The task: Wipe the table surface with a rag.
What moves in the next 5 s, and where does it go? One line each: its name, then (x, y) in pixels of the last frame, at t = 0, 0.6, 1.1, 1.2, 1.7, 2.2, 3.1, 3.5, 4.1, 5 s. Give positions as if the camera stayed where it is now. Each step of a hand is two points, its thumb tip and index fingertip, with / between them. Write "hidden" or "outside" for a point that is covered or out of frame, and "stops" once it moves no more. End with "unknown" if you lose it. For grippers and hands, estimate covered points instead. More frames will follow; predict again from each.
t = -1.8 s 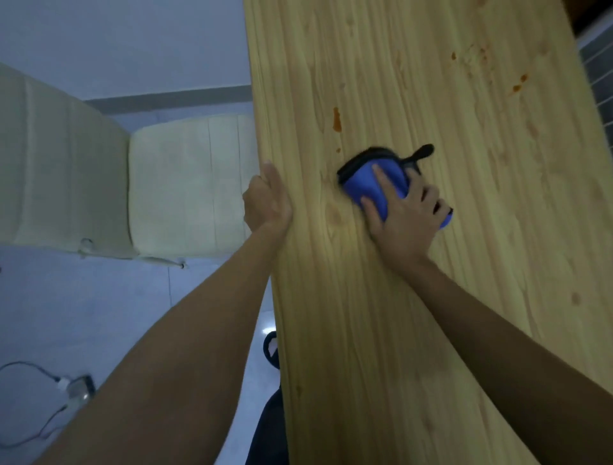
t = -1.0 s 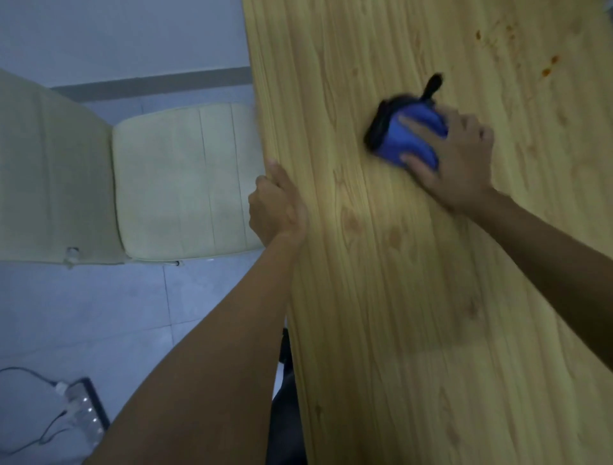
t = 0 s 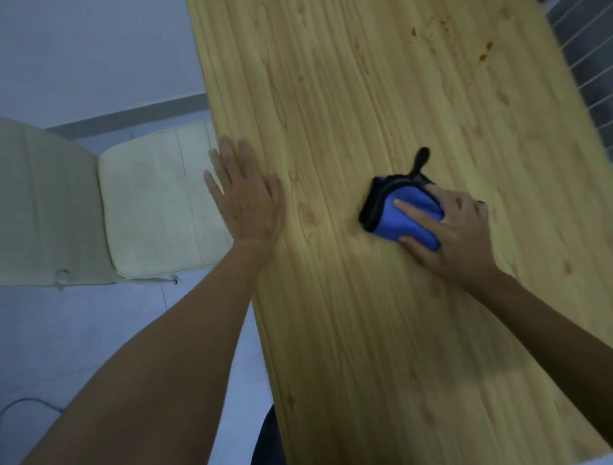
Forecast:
blue rag with black trim: (404, 211) (504, 45) (466, 45) (480, 4) outside outside (327, 72) (287, 81) (523, 92) (453, 238)
left hand: (266, 173)/(238, 143) (364, 77)/(332, 50) (358, 74)/(333, 45) (359, 74)/(333, 45) (356, 72)/(330, 43) (355, 74)/(330, 44) (227, 112)/(221, 144) (219, 118)/(217, 142) (227, 116)/(210, 138) (250, 225)/(246, 240)
right hand: (397, 229)/(396, 194) (493, 59)/(508, 28) (463, 64)/(457, 32) (474, 13)/outside outside outside (326, 92)/(318, 60) (289, 105)/(282, 69) (503, 106)/(537, 81) (433, 257)/(456, 224)

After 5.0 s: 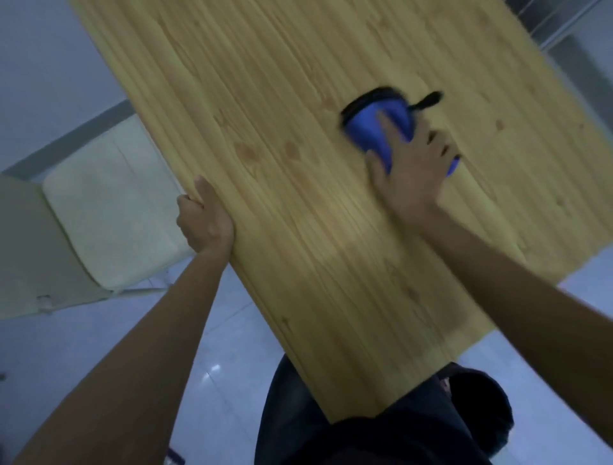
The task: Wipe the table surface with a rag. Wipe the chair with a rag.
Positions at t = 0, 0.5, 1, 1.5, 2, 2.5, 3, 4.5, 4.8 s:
blue rag with black trim: (385, 128) (389, 159) (334, 370) (524, 239) (587, 166) (496, 150) outside outside outside
left hand: (194, 178)/(200, 200) (194, 177)/(196, 194) (233, 225)/(191, 212) (337, 234)/(298, 209) (389, 156)/(359, 124) (391, 140)/(362, 103) (391, 138)/(359, 102) outside outside
right hand: (373, 153)/(385, 114) (378, 179)/(388, 141) (331, 384)/(318, 358) (507, 258)/(529, 226) (568, 182)/(599, 153) (483, 167)/(495, 137) outside outside/(208, 460) (180, 448)/outside

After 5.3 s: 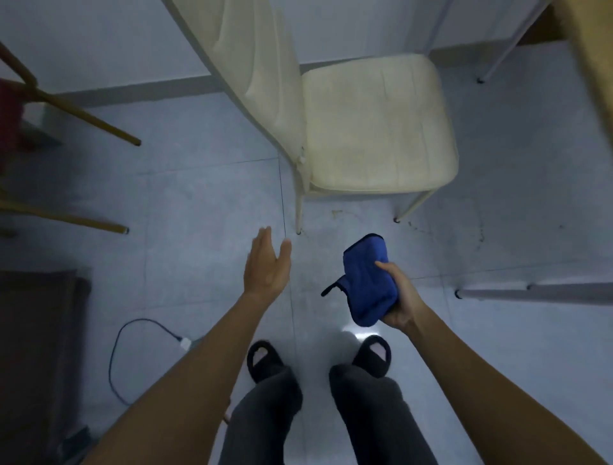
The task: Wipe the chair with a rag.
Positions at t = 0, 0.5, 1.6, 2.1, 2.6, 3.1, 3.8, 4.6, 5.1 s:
blue rag with black trim: (368, 280) (328, 220) (309, 211) (305, 220) (307, 209) (308, 214) (305, 207) (311, 244) (306, 210)
left hand: (286, 237)/(266, 224) (316, 174)/(287, 144) (311, 175)/(293, 148) stops
right hand: (379, 265)/(361, 274) (329, 212)/(323, 216) (309, 217)/(301, 203) (302, 227)/(301, 214) (311, 216)/(304, 203) (292, 226)/(288, 213) (306, 213)/(288, 212) (311, 254)/(301, 243) (302, 215)/(302, 195)

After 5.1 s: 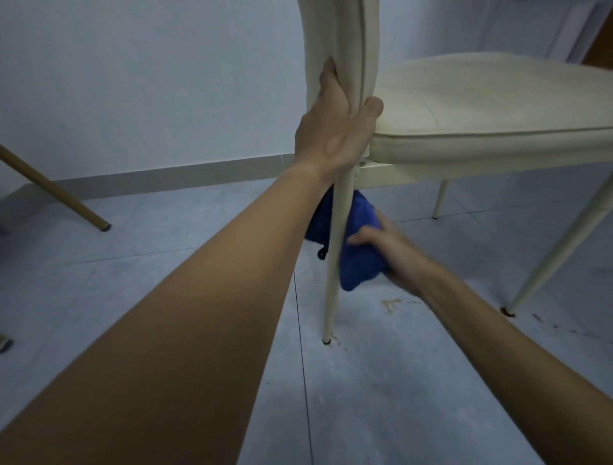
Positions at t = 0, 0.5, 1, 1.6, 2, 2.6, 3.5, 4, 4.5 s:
blue rag with black trim: (354, 238) (358, 227) (337, 328) (348, 264) (352, 311) (357, 231) (329, 350) (370, 274) (342, 311)
right hand: (348, 243)/(344, 211) (367, 233)/(356, 216) (335, 335)/(331, 318) (353, 265)/(341, 240) (354, 319)/(347, 287) (346, 262)/(357, 218) (340, 371)/(315, 347) (369, 276)/(365, 256) (348, 315)/(335, 291)

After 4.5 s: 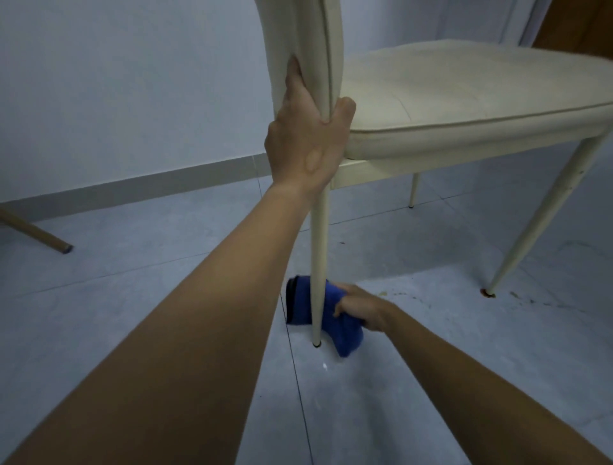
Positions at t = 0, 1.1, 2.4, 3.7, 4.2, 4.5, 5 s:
blue rag with black trim: (329, 313) (570, 291) outside (509, 271) (529, 299) outside (527, 257)
left hand: (343, 94)/(295, 54) (581, 85)/(547, 52) (555, 55)/(496, 72) (558, 55)/(499, 72) stops
right hand: (336, 316)/(320, 293) (577, 295)/(575, 286) (595, 193)/outside (517, 304)/(500, 283) (534, 292)/(524, 287) outside (531, 264)/(521, 238)

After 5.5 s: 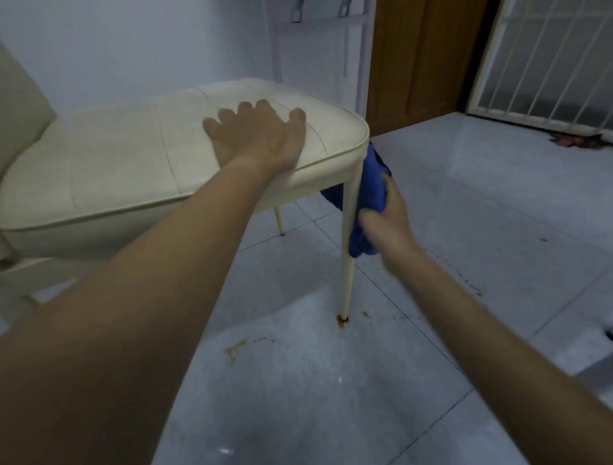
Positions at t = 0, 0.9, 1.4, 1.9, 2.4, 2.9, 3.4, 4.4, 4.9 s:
blue rag with black trim: (367, 197) (343, 244) (355, 251) (341, 221) (337, 239) (297, 323) (245, 391) (356, 320) (308, 236)
cream padded chair: (163, 153) (163, 153) (163, 153) (163, 153) (177, 150) (151, 172) (131, 183) (96, 191) outside
left hand: (293, 108)/(262, 116) (292, 104)/(267, 117) (288, 103)/(274, 129) (244, 140)/(172, 118) (181, 156)/(77, 245) (50, 199)/outside outside (264, 199)/(258, 180) outside
right hand: (359, 207)/(368, 170) (354, 256)/(350, 223) (359, 258)/(357, 240) (337, 232)/(350, 199) (335, 235)/(344, 221) (302, 331)/(302, 304) (241, 401)/(245, 360) (362, 315)/(355, 302) (310, 250)/(318, 213)

